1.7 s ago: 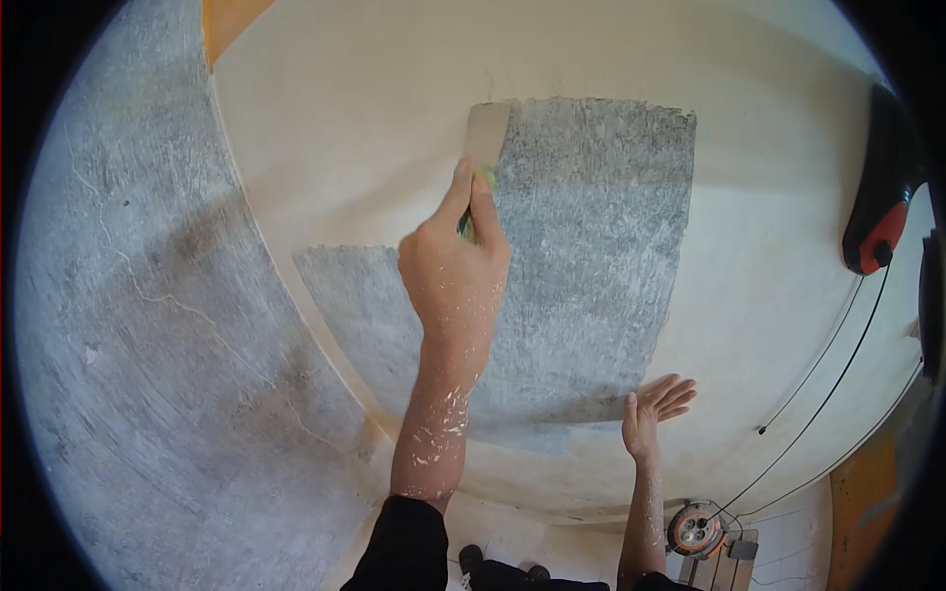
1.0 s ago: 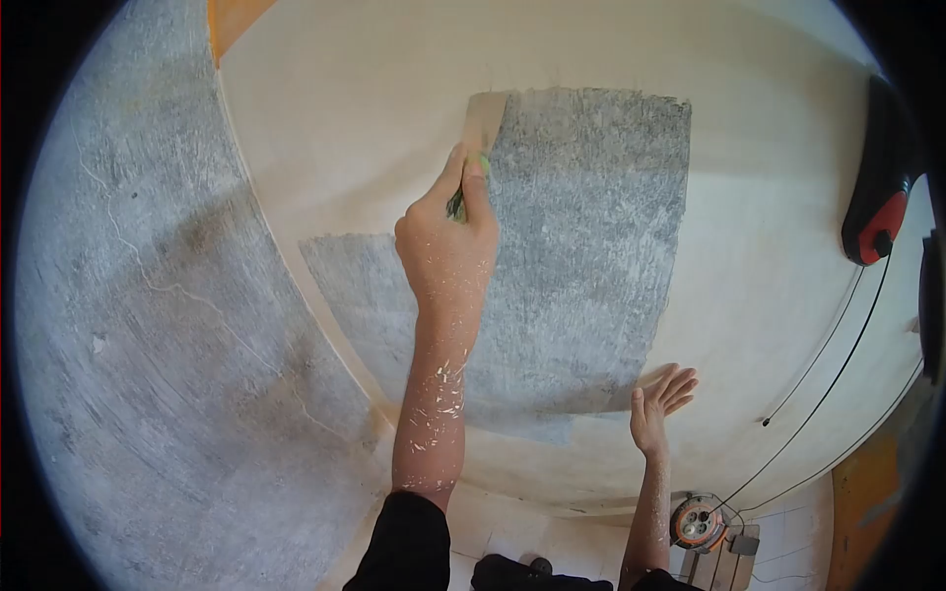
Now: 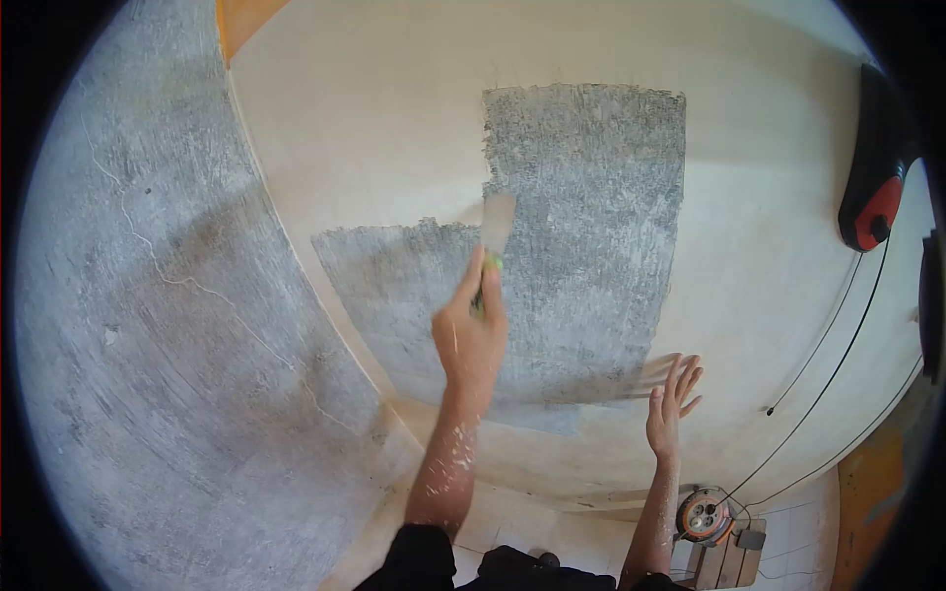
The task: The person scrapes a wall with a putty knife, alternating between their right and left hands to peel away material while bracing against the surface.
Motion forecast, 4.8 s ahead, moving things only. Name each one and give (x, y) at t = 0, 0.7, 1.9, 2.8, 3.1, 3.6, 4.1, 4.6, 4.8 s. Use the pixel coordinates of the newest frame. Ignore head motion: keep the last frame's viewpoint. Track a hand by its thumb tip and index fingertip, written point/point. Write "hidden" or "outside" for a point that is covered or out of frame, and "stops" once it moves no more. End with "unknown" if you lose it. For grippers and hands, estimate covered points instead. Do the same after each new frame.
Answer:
putty knife with green handle: (494, 251) (478, 268) (473, 220) (480, 206) (472, 210) (464, 200) (466, 182) (469, 167) (470, 180)
left hand: (494, 271)/(479, 254) (480, 284)/(468, 264) (473, 238)/(461, 221) (479, 220)/(467, 205) (470, 218)/(462, 200) (461, 207)/(456, 192) (463, 202)/(458, 189) (472, 193)/(464, 179) (464, 182)/(456, 167)
right hand: (657, 384)/(680, 356) (651, 383)/(678, 355) (555, 396)/(610, 358) (608, 309)/(618, 281) stops

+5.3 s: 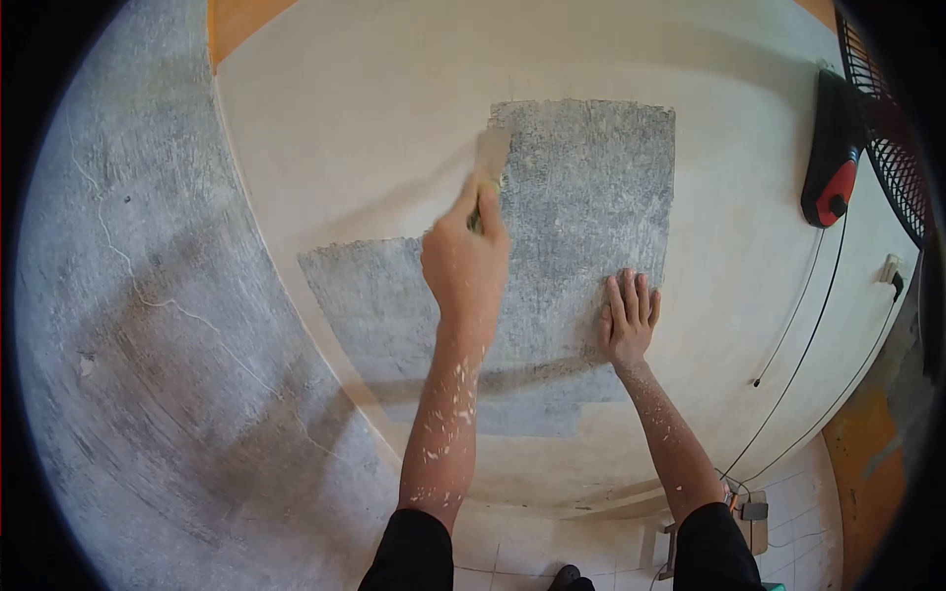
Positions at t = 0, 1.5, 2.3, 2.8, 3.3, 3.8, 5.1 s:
putty knife with green handle: (488, 179) (505, 254) (491, 283) (470, 288) (481, 286) (475, 289) (481, 219)
left hand: (490, 188)/(477, 176) (507, 262)/(492, 247) (499, 306)/(485, 288) (473, 309)/(461, 292) (483, 312)/(471, 295) (480, 306)/(468, 290) (488, 238)/(471, 221)

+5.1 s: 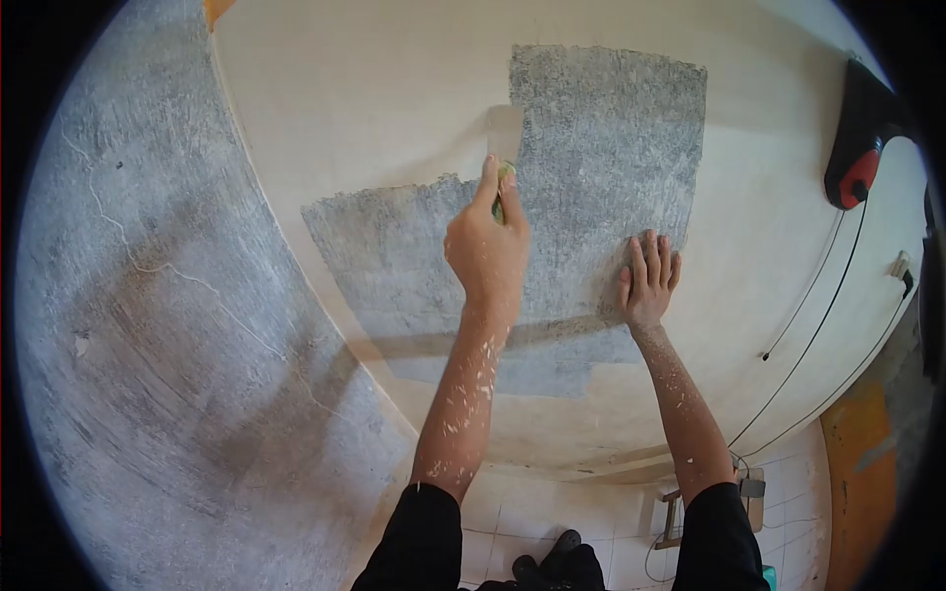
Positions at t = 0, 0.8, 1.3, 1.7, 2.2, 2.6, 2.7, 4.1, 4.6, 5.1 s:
putty knife with green handle: (504, 163) (501, 205) (505, 191) (512, 224) (511, 216) (507, 169) (512, 209) (492, 80) (495, 141) (498, 78)
left hand: (511, 182)/(492, 165) (506, 224)/(490, 204) (514, 206)/(498, 190) (516, 241)/(504, 214) (516, 229)/(501, 209) (513, 185)/(496, 169) (518, 216)/(502, 199) (508, 91)/(490, 86) (510, 154)/(489, 145) (513, 94)/(494, 91)

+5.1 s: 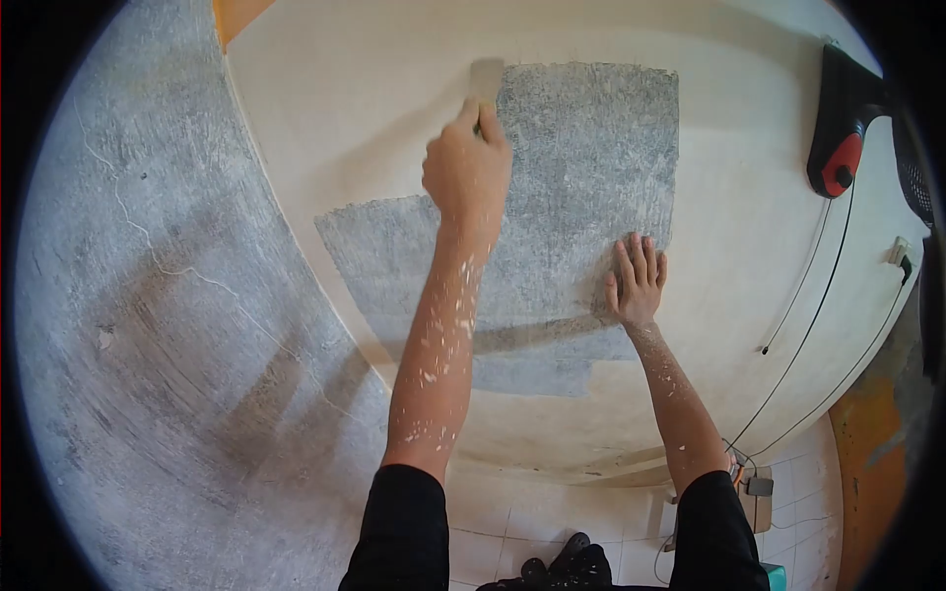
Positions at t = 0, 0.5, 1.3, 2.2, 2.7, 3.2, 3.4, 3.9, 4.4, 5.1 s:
putty knife with green handle: (482, 99) (494, 115) (491, 113) (497, 286) (476, 233) (474, 229) (474, 245) (468, 219) (472, 209) (480, 239)
left hand: (494, 112)/(480, 110) (496, 126)/(485, 120) (496, 124)/(482, 118) (504, 304)/(487, 288) (480, 249)/(463, 235) (477, 240)/(462, 230) (473, 251)/(459, 240) (469, 231)/(454, 220) (476, 219)/(461, 208) (480, 242)/(464, 230)
right hand: (612, 272)/(621, 242) (611, 272)/(621, 241) (607, 279)/(621, 245) (611, 329)/(629, 296) (602, 328)/(626, 297) unknown

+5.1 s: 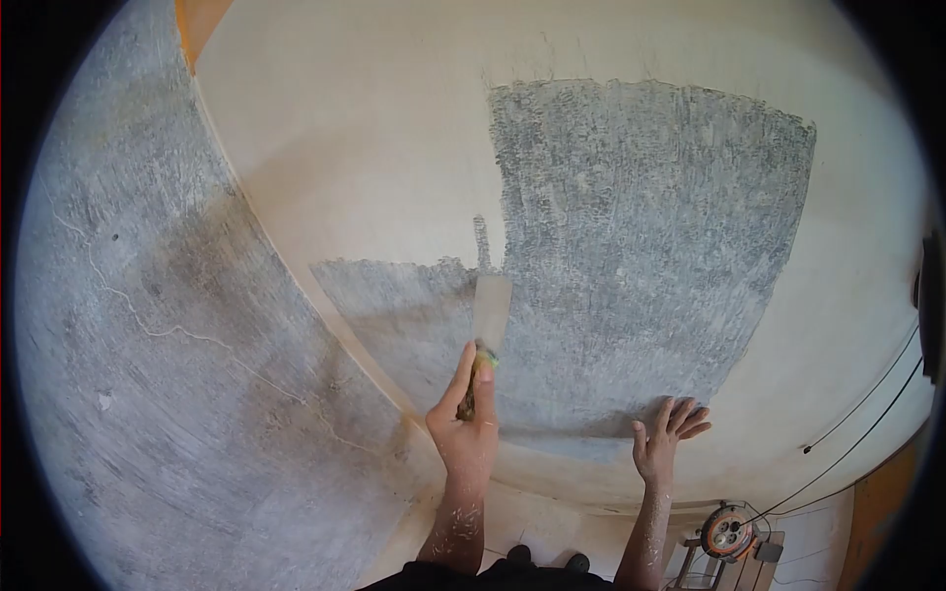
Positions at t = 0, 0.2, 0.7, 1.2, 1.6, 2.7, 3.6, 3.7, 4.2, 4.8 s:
putty knife with green handle: (486, 349) (461, 255) (459, 296) (469, 289) (456, 273) (485, 335) (501, 353) (493, 331) (485, 341) (468, 233)
left hand: (485, 357)/(467, 331) (463, 282)/(439, 255) (457, 321)/(439, 295) (472, 318)/(454, 291) (452, 299)/(437, 275) (487, 353)/(469, 324) (501, 368)/(481, 341) (495, 358)/(475, 333) (492, 361)/(473, 335) (476, 258)/(457, 223)

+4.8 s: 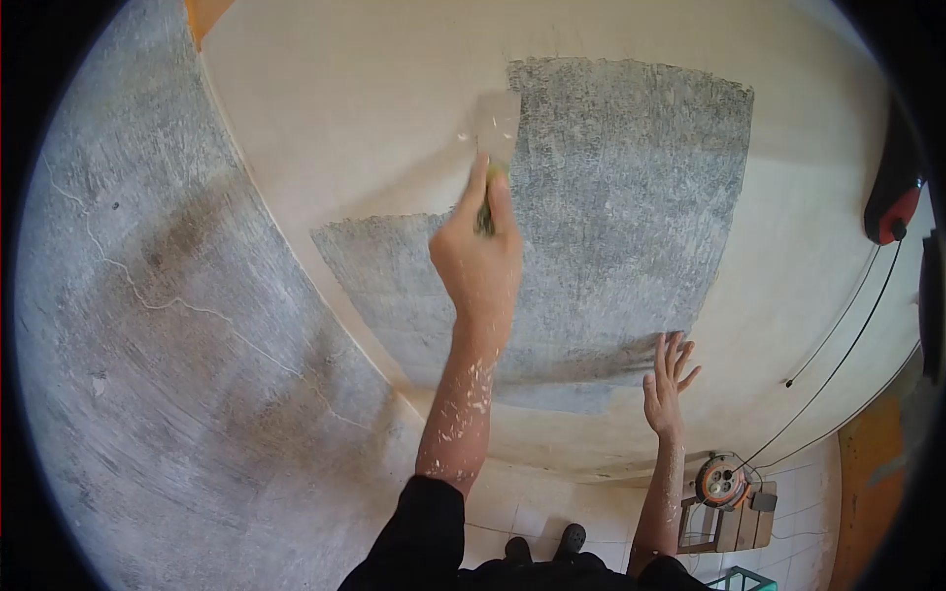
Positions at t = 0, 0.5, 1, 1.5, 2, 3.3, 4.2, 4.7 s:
putty knife with green handle: (495, 165) (495, 217) (492, 195) (489, 206) (521, 332) (505, 204) (492, 185) (503, 218)
left hand: (506, 182)/(483, 161) (505, 236)/(486, 216) (499, 211)/(473, 196) (496, 222)/(465, 205) (531, 342)/(527, 345) (393, 299)/(409, 305) (388, 301)/(405, 312) (393, 306)/(409, 320)

